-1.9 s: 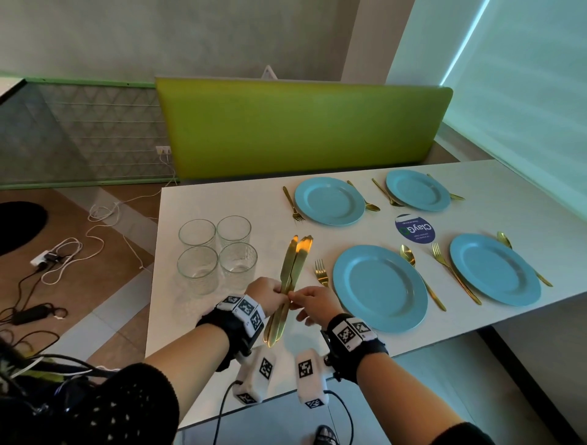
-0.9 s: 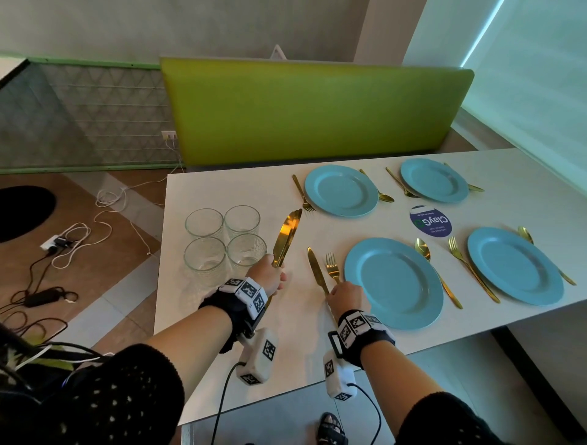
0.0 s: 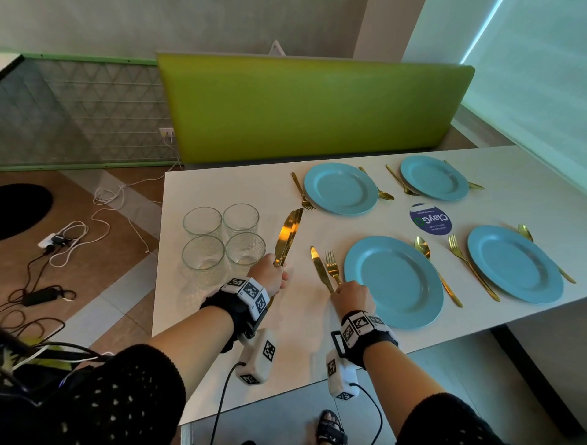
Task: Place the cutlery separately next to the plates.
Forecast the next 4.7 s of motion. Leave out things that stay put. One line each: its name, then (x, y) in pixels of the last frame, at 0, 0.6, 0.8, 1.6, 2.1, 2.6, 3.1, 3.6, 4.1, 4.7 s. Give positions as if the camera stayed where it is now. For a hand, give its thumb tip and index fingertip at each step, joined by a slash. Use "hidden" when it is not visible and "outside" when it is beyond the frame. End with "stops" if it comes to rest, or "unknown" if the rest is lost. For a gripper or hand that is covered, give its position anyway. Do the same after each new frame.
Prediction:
gold knife: (327, 284) (320, 298) stops
gold knife: hidden hidden hidden (406, 253) (414, 283) (413, 284) (418, 282) hidden hidden (428, 311)
gold knife: hidden hidden hidden hidden hidden hidden hidden (398, 195) (407, 192) (397, 173)
gold knife: (278, 258) (303, 250) (331, 248) (415, 225) (397, 221) (400, 219) (390, 216) (379, 196) (379, 187) (338, 158)
left hand: (278, 265)/(284, 263) (301, 255)/(308, 255) (330, 255)/(338, 256) (411, 232)/(420, 234) (396, 225)/(401, 226) (399, 222)/(405, 223) (388, 219)/(393, 219) (382, 200)/(384, 203) (385, 185)/(383, 188) (341, 159)/(343, 164)
right hand: (341, 293)/(340, 295) (356, 257)/(357, 266) (355, 260)/(353, 265) (443, 238)/(448, 246) (458, 269)/(461, 271) (464, 270)/(464, 271) (464, 269)/(466, 269) (419, 214)/(415, 209) (390, 205)/(389, 211) (405, 170)/(401, 174)

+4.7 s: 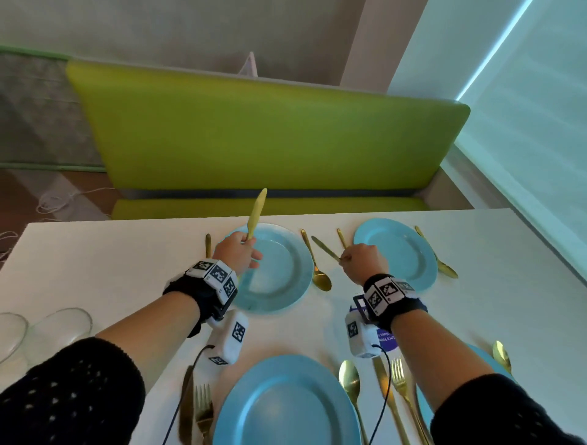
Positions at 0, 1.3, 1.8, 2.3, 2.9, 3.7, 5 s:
gold knife: (249, 234) (246, 236) (244, 242) (242, 271) (182, 303) (199, 277) (196, 275)
left hand: (254, 237)/(257, 242) (249, 235)/(254, 238) (247, 243)/(251, 246) (222, 298)/(226, 281) (144, 338)/(152, 293) (96, 247)/(111, 240) (76, 261)/(93, 253)
right hand: (345, 257)/(342, 259) (348, 249)/(347, 253) (342, 237)/(345, 240) (238, 310)/(224, 308) (150, 341)/(150, 333) (191, 273)/(192, 275) (178, 262)/(189, 269)

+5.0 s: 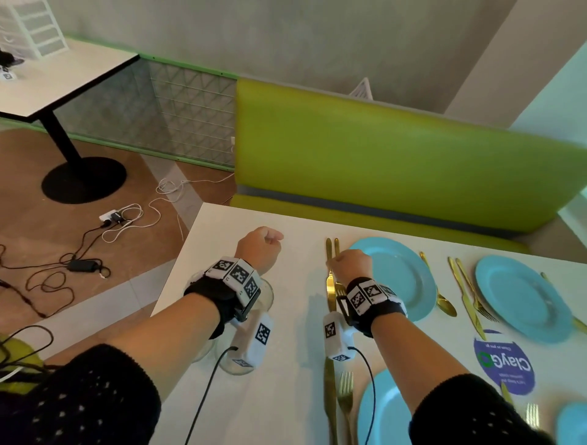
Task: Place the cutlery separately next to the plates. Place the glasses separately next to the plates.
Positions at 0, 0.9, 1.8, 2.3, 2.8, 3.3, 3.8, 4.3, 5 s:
clear drinking glass: (202, 349) (202, 349) (233, 351) (430, 335) (525, 326) (528, 331) (528, 349) (529, 356) (525, 359)
clear drinking glass: (237, 360) (237, 360) (317, 349) (535, 364) outside outside outside outside outside
left hand: (275, 241)/(283, 238) (173, 383)/(158, 324) (241, 387)/(234, 324) (435, 373)/(414, 309) (537, 361)/(507, 310) (539, 361)/(509, 314) (533, 379)/(512, 330) (532, 386)/(510, 334) (468, 362)/(438, 312)
right hand: (332, 259)/(334, 267) (226, 389)/(266, 336) (293, 372)/(328, 342) (505, 369)/(543, 366) outside outside outside outside outside

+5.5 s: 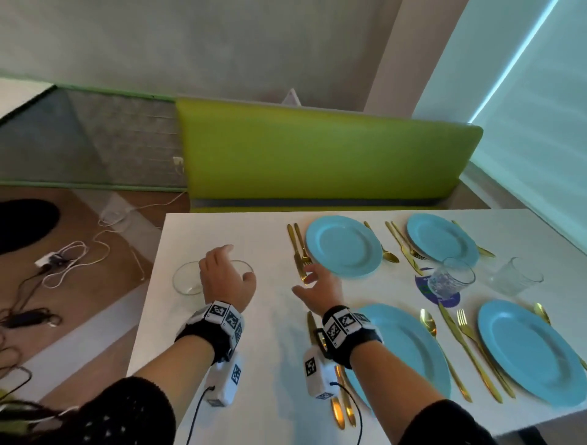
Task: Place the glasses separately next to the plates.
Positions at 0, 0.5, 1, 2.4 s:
clear drinking glass: (190, 282) (190, 282) (202, 284) (349, 276)
clear drinking glass: (240, 275) (240, 275) (243, 282) (420, 279)
left hand: (247, 275)/(229, 249) (212, 304)/(160, 277) (215, 304)/(195, 277) (360, 298)/(338, 266)
right hand: (294, 287)/(304, 270) (230, 307)/(255, 273) (234, 305)/(255, 278) (403, 290)/(435, 284)

